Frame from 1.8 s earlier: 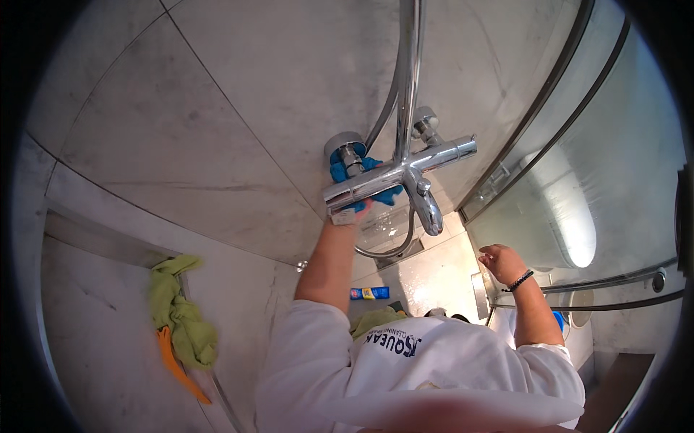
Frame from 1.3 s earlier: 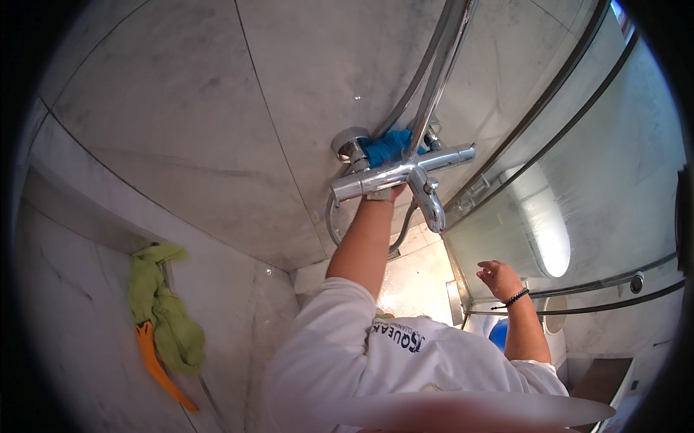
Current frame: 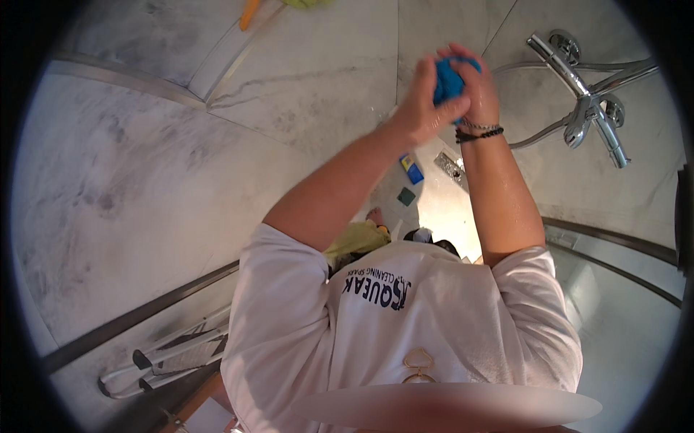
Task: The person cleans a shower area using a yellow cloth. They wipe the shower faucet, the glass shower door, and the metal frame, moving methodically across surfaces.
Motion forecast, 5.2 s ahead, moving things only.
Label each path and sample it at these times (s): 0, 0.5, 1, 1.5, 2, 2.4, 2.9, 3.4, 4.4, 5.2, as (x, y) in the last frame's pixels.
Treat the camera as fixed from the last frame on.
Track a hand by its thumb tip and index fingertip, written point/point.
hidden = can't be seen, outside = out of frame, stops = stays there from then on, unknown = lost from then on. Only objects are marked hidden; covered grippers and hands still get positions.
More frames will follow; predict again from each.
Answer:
blue cloth: (452, 79) (384, 48) (386, 87) (230, 25) (221, 28) (215, 30) stops
yellow-green cloth: (356, 240) (356, 240) (356, 240) (356, 240) (356, 240) (363, 233) (435, 168) (516, 230) hidden hidden
left hand: (459, 99)/(434, 55) (411, 71)/(415, 56) (380, 103)/(377, 86) (224, 4)/outside (306, 102)/(306, 84) (353, 238)/(349, 232) (489, 225)/(475, 216) (509, 241)/(517, 238) (395, 52)/(400, 52) (380, 60)/(386, 59)
right hand: (456, 58)/(445, 47) (354, 14)/(373, 26) (393, 51)/(389, 64) (451, 107)/(447, 108) (455, 215)/(456, 200) (487, 232)/(492, 216) (490, 223)/(477, 217) (522, 257)/(525, 230) unknown

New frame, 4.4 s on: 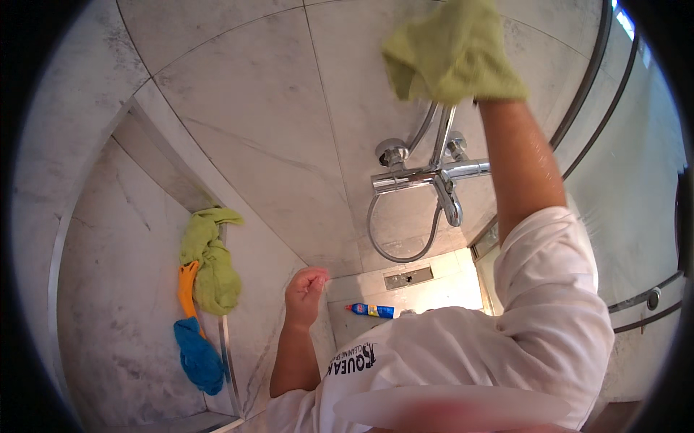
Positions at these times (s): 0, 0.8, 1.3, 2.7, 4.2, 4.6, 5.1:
yellow-green cloth: (453, 56) (516, 60) (456, 95) (510, 148) (508, 142) (481, 136) (520, 153)
left hand: (320, 278)/(323, 275) (321, 296)/(323, 291) (378, 298)/(379, 296) (404, 291)/(401, 289) (373, 291)/(370, 288) (365, 293)/(366, 291) (366, 302)/(363, 301)
right hand: (436, 64)/(439, 48) (462, 56)/(458, 39) (413, 92)/(408, 79) (471, 144)/(462, 140) (479, 153)/(475, 146) (435, 161)/(428, 153) (493, 160)/(488, 152)

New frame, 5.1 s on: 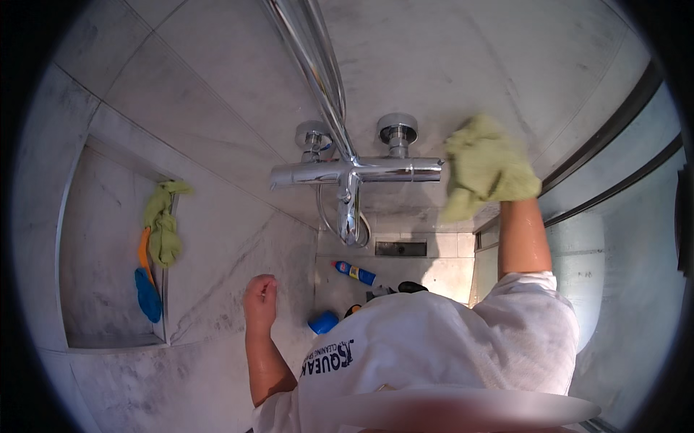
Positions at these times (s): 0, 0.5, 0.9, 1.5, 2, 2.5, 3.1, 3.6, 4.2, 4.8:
yellow-green cloth: (486, 166) (437, 192) (447, 195) (427, 195) (441, 191) (464, 231) (437, 227) (420, 276) (280, 144) (315, 172)
left hand: (273, 283)/(273, 280) (288, 271)/(287, 267) (272, 273)/(270, 269) (258, 269)/(257, 265) (243, 275)/(242, 271) (238, 300)/(237, 296) (290, 304)/(289, 298) (422, 306)/(428, 292) (311, 157)/(310, 141) (337, 171)/(333, 151)
right hand: (464, 160)/(459, 146) (417, 179)/(418, 163) (411, 186)/(416, 183) (405, 172)/(397, 168) (423, 173)/(419, 172) (456, 207)/(456, 197) (420, 219)/(423, 208) (404, 326)/(397, 312) (435, 294)/(433, 276) (400, 300)/(401, 282)

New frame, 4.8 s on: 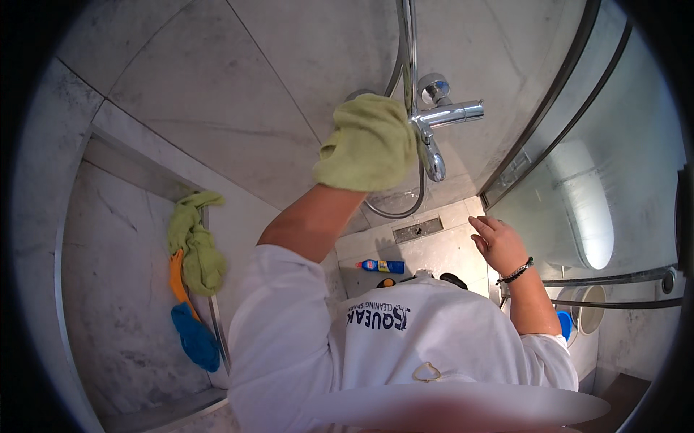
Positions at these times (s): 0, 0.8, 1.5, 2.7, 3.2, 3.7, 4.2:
yellow-green cloth: (367, 143) (338, 151) (345, 139) (345, 152) (382, 155) (401, 121) (362, 160)
left hand: (390, 136)/(380, 119) (361, 141)/(349, 129) (352, 108)/(343, 110) (344, 114)/(347, 111) (381, 114)/(388, 107) (394, 97)/(402, 89) (349, 127)/(360, 115)
right hand: (477, 238)/(474, 221) (510, 238)/(512, 223) (512, 240)/(513, 226) (521, 249)/(523, 234) (522, 227)/(521, 213) (547, 241)/(548, 226) (552, 249)/(553, 234)

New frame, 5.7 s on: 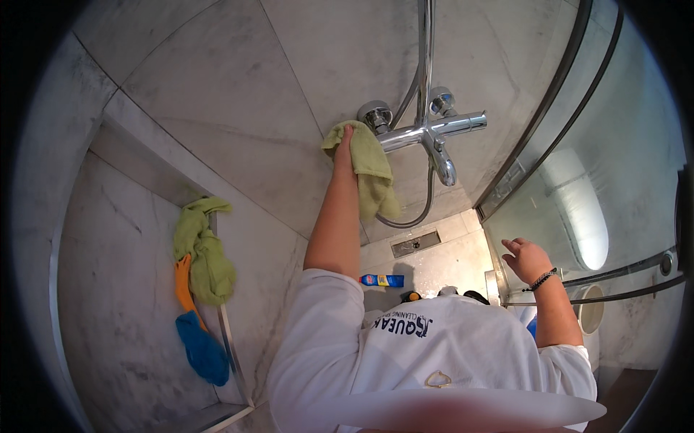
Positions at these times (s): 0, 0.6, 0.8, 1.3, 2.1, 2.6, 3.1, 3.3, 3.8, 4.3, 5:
yellow-green cloth: (365, 168) (364, 163) (402, 148) (395, 151) (527, 230) (489, 135) (440, 160) (462, 187) (421, 175) (473, 230) (439, 350)
left hand: (345, 125)/(360, 131) (393, 157)/(374, 136) (407, 147)/(392, 131) (398, 148)/(386, 133) (491, 199)/(523, 193) (409, 220)/(419, 218) (349, 245)/(360, 241) (343, 256)/(352, 252) (349, 258)/(355, 254) (460, 284)/(458, 229) (450, 349)/(451, 328)
right hand: (506, 258)/(505, 243) (532, 241)/(529, 228) (537, 241)/(535, 230) (518, 239)/(515, 227) (502, 244)/(483, 213) (493, 129)/(494, 96) (441, 166)/(445, 144) (475, 191)/(479, 171) (447, 168)/(439, 157) (480, 249)/(477, 201) (557, 356)/(557, 356)

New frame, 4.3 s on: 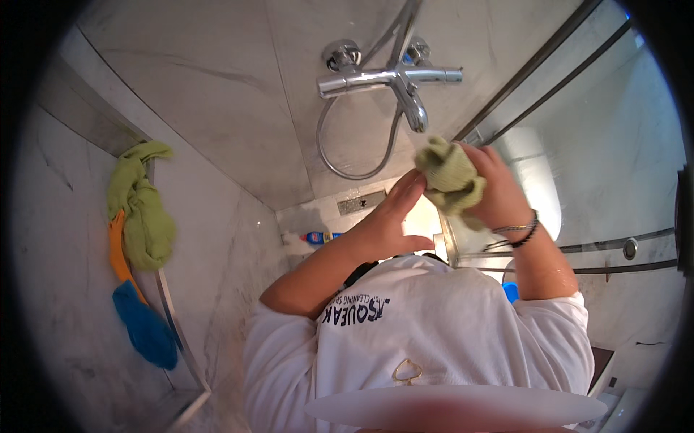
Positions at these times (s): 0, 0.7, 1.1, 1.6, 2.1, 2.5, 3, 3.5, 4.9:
yellow-green cloth: (449, 179) (421, 306) (402, 312) (409, 292) (377, 263) (416, 258) (476, 250) stops
sliding glass shower door: (586, 168) (586, 168) (586, 168) (586, 168) (586, 168) (586, 168) (584, 201) (582, 227) (613, 268)
left hand: (428, 239)/(429, 178) (411, 309)/(409, 288) (403, 311)/(393, 308) (401, 290)/(397, 284) (356, 274)/(360, 258) (373, 255)/(386, 247) (444, 221)/(442, 204) (453, 219)/(453, 205) (523, 184)/(525, 171)
right hand: (453, 201)/(454, 149) (517, 321)/(515, 321) (515, 317)/(512, 318) (508, 322)/(504, 322) (469, 341)/(468, 338) (480, 311)/(484, 312) (576, 259)/(579, 257) (574, 269)/(572, 269) (529, 359)/(538, 366)

